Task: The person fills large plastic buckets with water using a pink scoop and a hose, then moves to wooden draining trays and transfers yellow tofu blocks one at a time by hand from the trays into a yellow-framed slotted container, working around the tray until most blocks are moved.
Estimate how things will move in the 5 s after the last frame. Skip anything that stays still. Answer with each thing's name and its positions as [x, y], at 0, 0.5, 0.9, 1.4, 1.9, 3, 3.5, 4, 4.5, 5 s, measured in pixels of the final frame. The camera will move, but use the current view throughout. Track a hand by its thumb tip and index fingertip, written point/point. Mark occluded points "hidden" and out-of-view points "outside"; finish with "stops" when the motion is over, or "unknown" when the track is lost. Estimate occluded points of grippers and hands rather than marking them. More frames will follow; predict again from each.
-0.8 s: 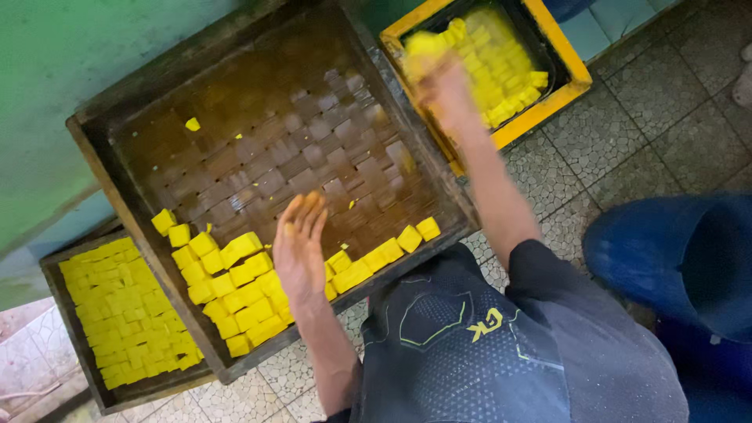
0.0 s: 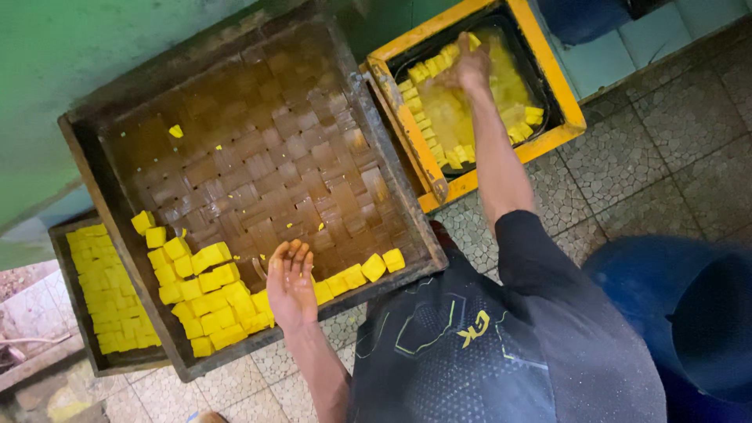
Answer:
small stack of yellow tofu blocks: [211, 256] [211, 256] [211, 256] [211, 256] [211, 256] [211, 256] [211, 256] [211, 256] [203, 239] [168, 227]
left hand: [274, 264]/[284, 246] [276, 272]/[284, 255] [272, 276]/[280, 260] [263, 289]/[272, 272] [266, 287]/[273, 270] [278, 283]/[283, 267] [274, 286]/[281, 272] [277, 276]/[282, 262] [242, 281]/[243, 269] [214, 290]/[216, 279]
right hand: [442, 39]/[469, 24] [461, 43]/[502, 40] [432, 62]/[446, 54] [475, 43]/[470, 42] [440, 47]/[442, 51] [447, 44]/[468, 43] [459, 28]/[478, 32] [454, 13]/[466, 6] [228, 229]/[218, 214] [200, 215]/[189, 201]

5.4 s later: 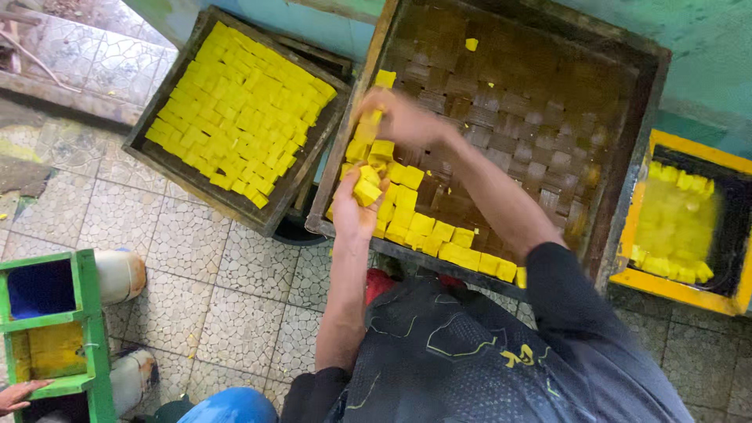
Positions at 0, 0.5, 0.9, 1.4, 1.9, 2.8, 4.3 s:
small stack of yellow tofu blocks: [368, 186] [354, 194] [344, 186] [483, 243] [706, 262] [725, 264] [725, 264]
cluster of yellow tofu blocks: [382, 85] [376, 104] [365, 126] [486, 210] [715, 244] [727, 245] [727, 245]
left hand: [353, 170]/[360, 160] [329, 187]/[354, 172] [322, 186]/[333, 170] [416, 200]/[452, 178] [519, 254]/[524, 235] [375, 156]/[389, 141] [394, 264]/[389, 249]
right hand: [366, 144]/[358, 126] [380, 103]/[387, 88] [366, 135]/[371, 110] [446, 265]/[454, 205] [663, 268]/[674, 233] [403, 181]/[407, 164] [694, 219]/[699, 208]

